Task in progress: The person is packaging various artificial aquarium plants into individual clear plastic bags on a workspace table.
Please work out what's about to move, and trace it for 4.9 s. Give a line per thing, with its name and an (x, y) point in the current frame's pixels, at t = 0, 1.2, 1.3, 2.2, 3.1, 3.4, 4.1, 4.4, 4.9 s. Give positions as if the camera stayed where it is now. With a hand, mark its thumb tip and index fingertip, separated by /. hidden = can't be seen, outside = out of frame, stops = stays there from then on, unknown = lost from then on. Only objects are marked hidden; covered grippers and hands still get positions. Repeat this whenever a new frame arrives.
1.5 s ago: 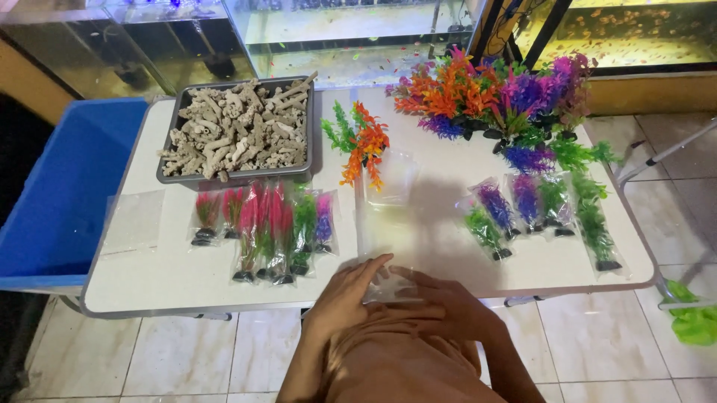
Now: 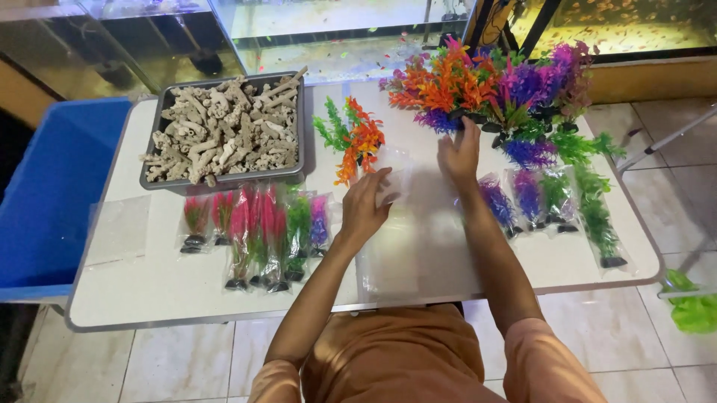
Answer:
blue and purple artificial plant: (439, 121) (437, 120) (436, 119) (437, 129) (417, 138) (434, 145) (423, 147) (420, 152) (435, 155)
right hand: (444, 138)/(463, 119) (446, 139)/(453, 128) (445, 141)/(452, 124) (437, 146)/(455, 133) (407, 160)/(415, 143) (416, 166)/(425, 148) (406, 170)/(416, 149) (406, 177)/(411, 157) (413, 173)/(418, 158)

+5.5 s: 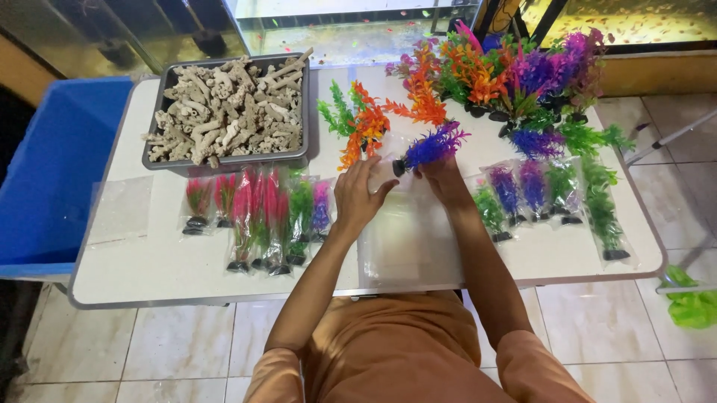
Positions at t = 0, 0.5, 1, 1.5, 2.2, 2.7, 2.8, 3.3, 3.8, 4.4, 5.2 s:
blue and purple artificial plant: (430, 149) (421, 153) (422, 156) (427, 156) (416, 163) (418, 166) (415, 166) (426, 163) (427, 137) (411, 127) (418, 142)
clear plastic bag: (381, 178) (380, 180) (379, 179) (379, 178) (378, 182) (378, 182) (377, 183) (378, 179) (373, 168) (364, 155) (368, 168)
left hand: (396, 180)/(380, 158) (396, 181)/(386, 159) (390, 181)/(385, 159) (392, 181)/(384, 158) (395, 183)/(387, 157) (397, 185)/(386, 160) (397, 185)/(387, 161) (401, 181)/(395, 156) (401, 171)/(396, 137) (387, 152)/(376, 127) (398, 168)/(390, 142)
right hand: (415, 165)/(422, 142) (406, 174)/(414, 143) (410, 173)/(416, 148) (414, 170)/(418, 146) (407, 173)/(414, 154) (413, 163)/(413, 158) (410, 164)/(410, 160) (416, 170)/(417, 156) (414, 154)/(427, 125) (404, 164)/(411, 88) (416, 148)/(427, 121)

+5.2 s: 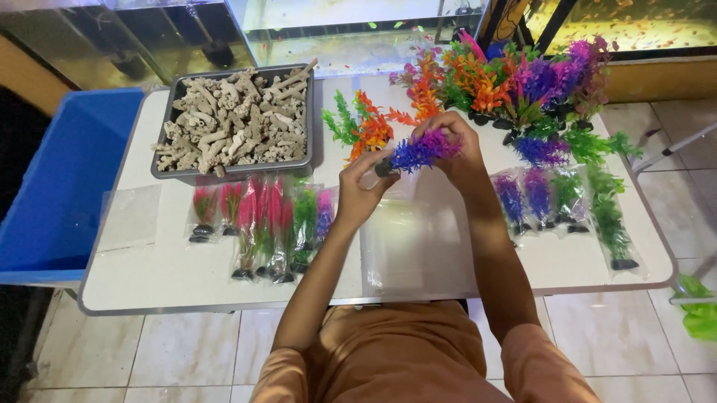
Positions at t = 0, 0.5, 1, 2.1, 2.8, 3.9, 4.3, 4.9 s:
blue and purple artificial plant: (420, 151) (405, 155) (402, 172) (379, 177) (380, 181) (386, 191) (373, 178) (372, 180)
clear plastic bag: (371, 177) (367, 173) hidden (326, 150) (319, 135) (327, 144) (310, 145) (315, 140)
left hand: (401, 176)/(392, 151) (385, 171)/(382, 149) (375, 178)/(384, 163) (371, 181)/(360, 186) (373, 177)/(370, 164) (391, 191)/(382, 192) (378, 175)/(370, 175) (380, 176)/(373, 172)
right hand: (418, 157)/(429, 130) (400, 170)/(419, 122) (399, 191)/(404, 152) (375, 198)/(389, 179) (380, 188)/(391, 176) (386, 191)/(388, 182) (381, 189)/(381, 165) (379, 192)/(374, 191)

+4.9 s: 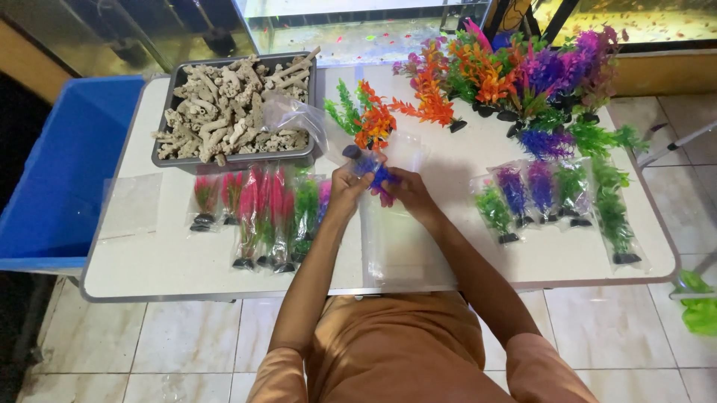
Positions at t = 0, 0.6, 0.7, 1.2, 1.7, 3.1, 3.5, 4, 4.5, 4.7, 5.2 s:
clear plastic bag: (317, 130) (334, 126) (323, 126) (325, 123) (336, 115) (322, 138) (328, 138) (331, 136) (326, 142) (331, 138) (337, 140)
left hand: (383, 167)/(376, 163) (391, 178)/(387, 176) (383, 173)/(380, 173) (374, 162)/(373, 162) (386, 168)/(385, 165) (383, 168)/(383, 164) (386, 168)/(385, 163) (374, 165)/(377, 170) (390, 169)/(381, 168) (393, 174)/(391, 174) (389, 194)/(400, 172)
right hand: (381, 184)/(376, 183) (388, 182)/(381, 189) (383, 180)/(377, 177) (373, 185)/(382, 168) (381, 185)/(381, 191) (377, 184)/(380, 168) (380, 189)/(386, 187) (380, 186)/(385, 179) (383, 187)/(379, 200) (381, 187)/(384, 205) (384, 189)/(379, 201)

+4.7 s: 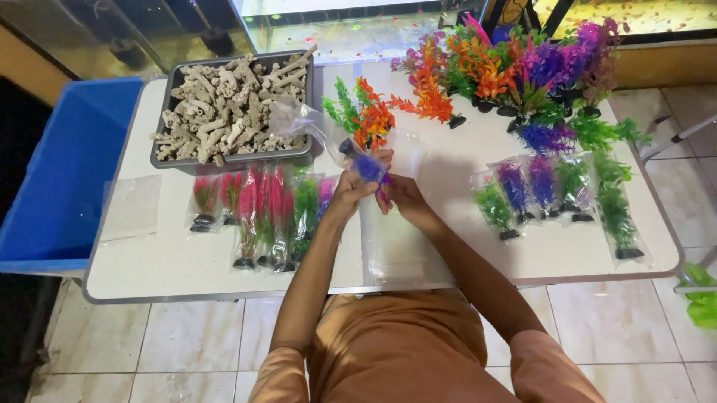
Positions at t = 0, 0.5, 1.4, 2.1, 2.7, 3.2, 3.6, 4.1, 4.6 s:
clear plastic bag: (328, 135) (334, 137) (325, 144) (330, 140) (338, 137) (341, 145) (345, 145) (353, 151) (351, 151)
left hand: (390, 171)/(388, 171) (387, 191)/(398, 168) (387, 175)/(385, 184) (386, 179)/(379, 180) (388, 180)/(384, 190) (378, 169)/(371, 153) (388, 184)/(384, 168) (393, 189)/(389, 170) (392, 182)/(387, 166)
right hand: (380, 183)/(383, 202) (383, 186)/(378, 198) (379, 181)/(375, 187) (377, 184)/(374, 192) (380, 180)/(377, 192) (382, 176)/(379, 189) (382, 176)/(379, 191) (386, 178)/(386, 186) (385, 177)/(385, 163)

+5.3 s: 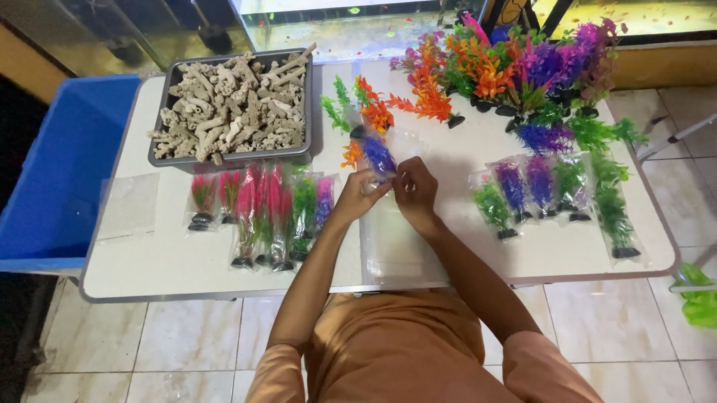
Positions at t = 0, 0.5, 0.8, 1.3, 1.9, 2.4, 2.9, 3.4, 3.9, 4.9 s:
blue and purple artificial plant: (376, 154) (374, 157) (372, 150) (370, 155) (373, 153) (371, 149) (384, 149) (397, 159) (394, 154) (404, 150)
clear plastic bag: (371, 147) (370, 157) (370, 149) (367, 151) (369, 151) (371, 149) (384, 147) (396, 159) (391, 154) (396, 152)
left hand: (393, 187)/(394, 179) (395, 190)/(387, 181) (386, 176)/(377, 165) (371, 169)/(384, 160) (376, 171)/(388, 162) (381, 171)/(377, 161) (365, 167)/(366, 172) (367, 166)/(367, 167) (373, 165)/(367, 161) (351, 161)/(337, 162)
right hand: (396, 174)/(397, 176) (401, 166)/(402, 170) (396, 165)/(394, 149) (386, 175)/(385, 162) (388, 169)/(393, 162) (390, 166)/(388, 156) (389, 175)/(400, 151) (406, 155)/(422, 135) (405, 156)/(421, 145) (436, 137)/(432, 145)

